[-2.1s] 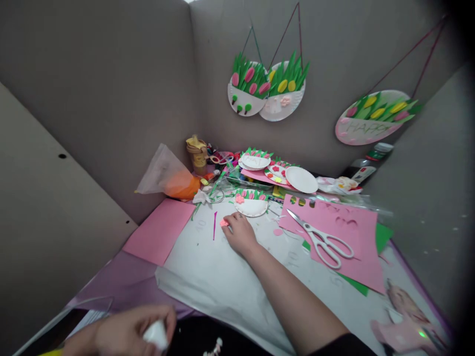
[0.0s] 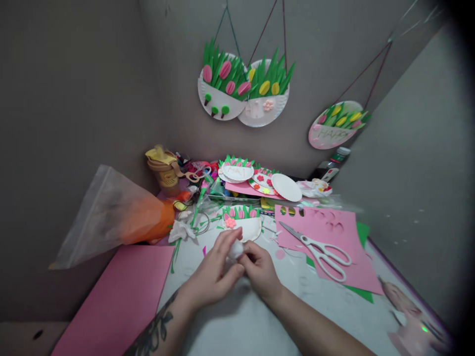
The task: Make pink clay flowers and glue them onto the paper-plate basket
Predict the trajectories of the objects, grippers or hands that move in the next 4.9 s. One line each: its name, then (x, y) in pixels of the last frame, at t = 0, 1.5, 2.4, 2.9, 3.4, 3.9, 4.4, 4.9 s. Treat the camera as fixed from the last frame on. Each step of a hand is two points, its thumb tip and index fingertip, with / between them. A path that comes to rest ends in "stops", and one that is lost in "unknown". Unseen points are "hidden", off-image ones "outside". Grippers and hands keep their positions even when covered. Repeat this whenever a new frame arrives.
white clay packet: (236, 250) (209, 169) stops
stack of decorated paper plates and pink paper: (238, 174) (237, 169) (244, 166) (240, 170) stops
left hand: (239, 263)/(240, 230) (211, 234)/(215, 230) (213, 236)/(217, 230) (215, 237)/(220, 233) (218, 241)/(224, 238) (218, 242)/(224, 238) (198, 231)/(204, 224) (202, 230)/(205, 225)
right hand: (237, 253)/(241, 263) (242, 175)/(244, 171) (248, 181)/(249, 179) (247, 191)/(248, 187) (236, 192)/(225, 183) (240, 195)/(236, 186) (247, 284)/(236, 250) (232, 355)/(233, 336)

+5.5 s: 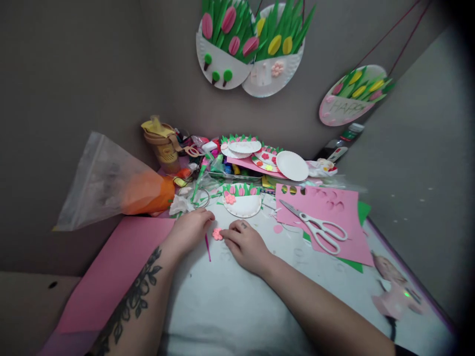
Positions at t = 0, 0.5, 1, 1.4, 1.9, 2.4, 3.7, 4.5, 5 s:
pink hot glue gun: (396, 290) (396, 290) (396, 290) (396, 290) hidden hidden (269, 218) stops
right hand: (228, 238)/(218, 234) (227, 241)/(214, 235) (217, 242)/(219, 220) (262, 261)/(259, 253) unknown

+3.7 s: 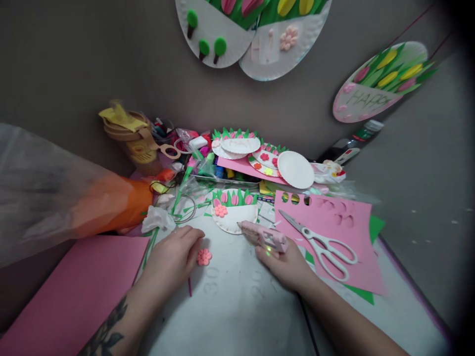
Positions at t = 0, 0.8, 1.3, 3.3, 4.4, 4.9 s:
pink hot glue gun: (267, 240) (267, 240) (264, 239) (261, 245) (366, 306) outside
right hand: (257, 249)/(247, 227) (256, 250)/(246, 225) (253, 249)/(242, 225) (259, 253)/(255, 249) unknown

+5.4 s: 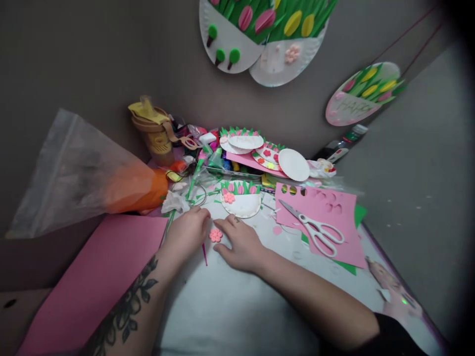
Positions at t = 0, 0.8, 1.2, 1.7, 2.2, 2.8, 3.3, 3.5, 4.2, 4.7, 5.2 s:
pink clay flower: (216, 235) (220, 231) (244, 206) (243, 206) (241, 207) (242, 207) (241, 207) (242, 206) hidden hidden hidden
left hand: (204, 221)/(208, 221) (211, 219)/(213, 223) (211, 220)/(213, 224) (211, 220)/(213, 223) (212, 219)/(213, 224) (211, 220)/(212, 224) (212, 221)/(213, 225) (212, 221)/(213, 225) (211, 220)/(213, 225) (209, 216)/(210, 221) (187, 209)/(192, 205)
right hand: (217, 246)/(214, 223) (222, 237)/(220, 225) (245, 210)/(245, 201) (243, 210)/(243, 200) (248, 214)/(241, 206) (249, 214)/(243, 206) (247, 214)/(240, 206) (249, 213)/(242, 203) (232, 208)/(228, 195) (238, 205)/(233, 194) (209, 217)/(204, 201)

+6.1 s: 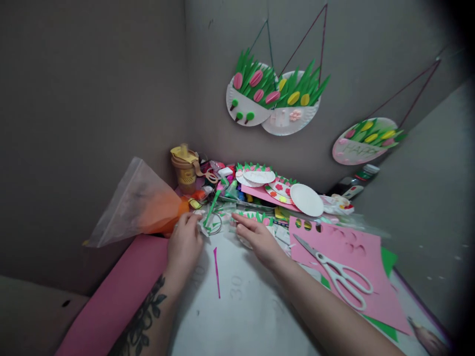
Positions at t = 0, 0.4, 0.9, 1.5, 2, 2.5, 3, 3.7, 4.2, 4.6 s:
bright pink clay packet: (220, 186) (220, 186) (220, 186) (221, 187) (231, 194) (246, 205) (237, 245) (240, 248) (239, 252) (236, 250)
left hand: (196, 227)/(202, 217) (192, 228)/(197, 220) (191, 223)/(196, 217) (199, 233)/(203, 224) (203, 233)/(202, 226) (216, 228)/(217, 224) (247, 248)/(247, 242) (235, 258)/(234, 247) (245, 266)/(240, 279) (244, 268)/(237, 276)
right hand: (235, 224)/(229, 214) (225, 223)/(224, 213) (232, 216)/(225, 206) (219, 183)/(220, 178) (220, 185)/(219, 180) (247, 202)/(249, 208) (264, 239)/(257, 246) (253, 264)/(256, 274) (250, 272)/(251, 281) (256, 265)/(259, 276)

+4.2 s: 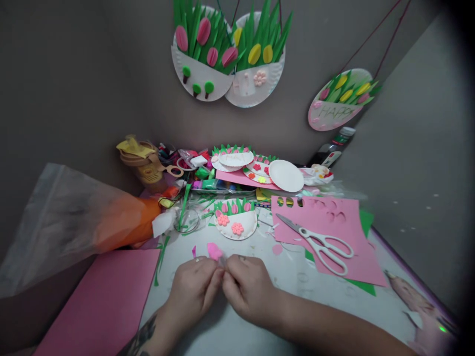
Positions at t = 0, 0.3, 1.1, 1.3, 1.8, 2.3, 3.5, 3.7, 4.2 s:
bright pink clay packet: (215, 252) (211, 251) (207, 266) (208, 267) (205, 286) (176, 329) (225, 246) (213, 234) (200, 231)
left hand: (219, 270)/(215, 284) (216, 274)/(211, 283) (221, 269)/(221, 249) (224, 272)/(223, 246) (228, 295)/(224, 290) (98, 306)/(166, 218) unknown
right hand: (226, 274)/(228, 283) (232, 265)/(236, 276) (226, 267)/(225, 265) (228, 262)/(227, 268) (223, 288)/(211, 285) outside/(184, 259) (250, 216)/(234, 187) (244, 202)/(231, 194) (212, 229)/(217, 230)

